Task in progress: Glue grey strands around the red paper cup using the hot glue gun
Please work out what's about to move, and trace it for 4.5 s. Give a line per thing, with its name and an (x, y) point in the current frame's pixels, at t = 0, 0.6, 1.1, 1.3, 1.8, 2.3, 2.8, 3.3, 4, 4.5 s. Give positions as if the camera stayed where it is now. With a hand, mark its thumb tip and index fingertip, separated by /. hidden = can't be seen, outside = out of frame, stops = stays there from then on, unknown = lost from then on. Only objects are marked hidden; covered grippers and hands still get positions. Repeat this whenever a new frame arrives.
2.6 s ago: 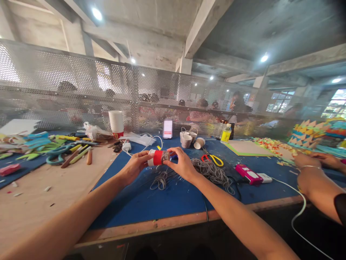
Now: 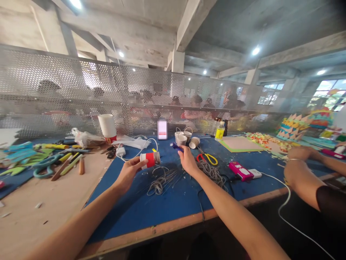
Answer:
blue hot glue gun: (178, 147) (174, 143) (171, 151) (169, 156) (167, 158) stops
right hand: (179, 152)/(178, 147) (172, 149)/(170, 148) (168, 157)/(169, 160) (166, 161)/(168, 161) (166, 163)/(170, 162) (165, 164)/(171, 163) stops

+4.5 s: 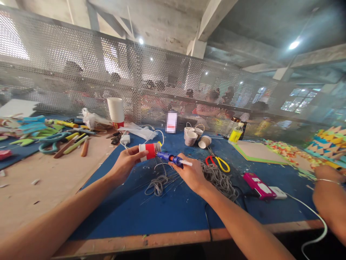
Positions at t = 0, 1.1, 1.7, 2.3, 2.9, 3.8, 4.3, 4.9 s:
red and white paper cup: (150, 150) (150, 150) (150, 151) (153, 153) (154, 153) (157, 162) (159, 165) (159, 166)
blue hot glue gun: (171, 158) (171, 159) (182, 146) (177, 154) (174, 151) stops
left hand: (149, 151)/(152, 148) (149, 150)/(150, 148) (148, 151)/(150, 149) (152, 154)/(155, 150) (152, 154)/(155, 151) (157, 162)/(161, 157) (159, 165)/(163, 161) (160, 167)/(164, 163)
right hand: (170, 163)/(177, 163) (170, 164)/(176, 164) (180, 152)/(181, 147) (183, 161)/(181, 152) (166, 163)/(167, 160) (168, 161)/(167, 163) stops

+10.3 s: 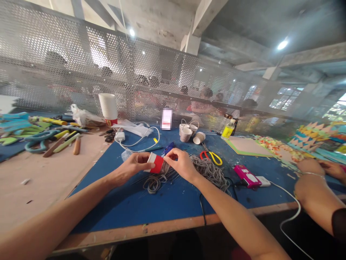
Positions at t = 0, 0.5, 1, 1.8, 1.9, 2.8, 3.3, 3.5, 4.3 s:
red and white paper cup: (158, 164) (158, 161) (156, 156) (155, 156) (155, 156) (155, 155) (150, 151) stops
blue hot glue gun: (170, 147) (170, 147) (170, 147) (170, 147) (170, 147) (175, 151) (185, 137) (183, 136) (172, 149)
left hand: (157, 166)/(161, 162) (156, 163)/(160, 158) (155, 160)/(158, 155) (153, 156)/(157, 154) (153, 156)/(157, 154) (153, 155)/(157, 153) (146, 148)/(150, 147) stops
right hand: (164, 157)/(166, 159) (169, 150)/(166, 154) (165, 154)/(165, 152) (165, 160)/(164, 149) (167, 157)/(165, 149) (175, 157)/(176, 152) (185, 142)/(184, 137) (180, 142)/(180, 142) (166, 156)/(167, 156)

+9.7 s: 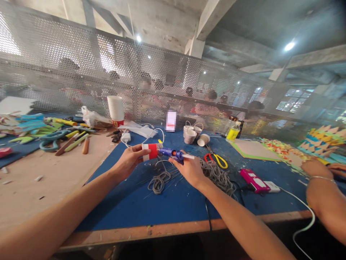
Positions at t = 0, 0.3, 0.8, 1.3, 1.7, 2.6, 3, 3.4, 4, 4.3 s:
red and white paper cup: (152, 151) (153, 152) (153, 151) (154, 151) (156, 153) (156, 153) (159, 158) (160, 161) stops
blue hot glue gun: (174, 153) (174, 153) (178, 151) stops
left hand: (153, 150)/(154, 147) (154, 151)/(155, 147) (153, 151)/(154, 148) (153, 151)/(153, 149) (155, 153)/(156, 150) (156, 153)/(157, 149) (159, 157)/(161, 153) (161, 163)/(163, 157) stops
right hand: (170, 159)/(176, 156) (170, 159)/(175, 156) (172, 156)/(175, 156) (182, 154)/(184, 146) (182, 157)/(182, 148) (162, 169)/(163, 166) (167, 159)/(167, 162) (168, 158)/(168, 159) stops

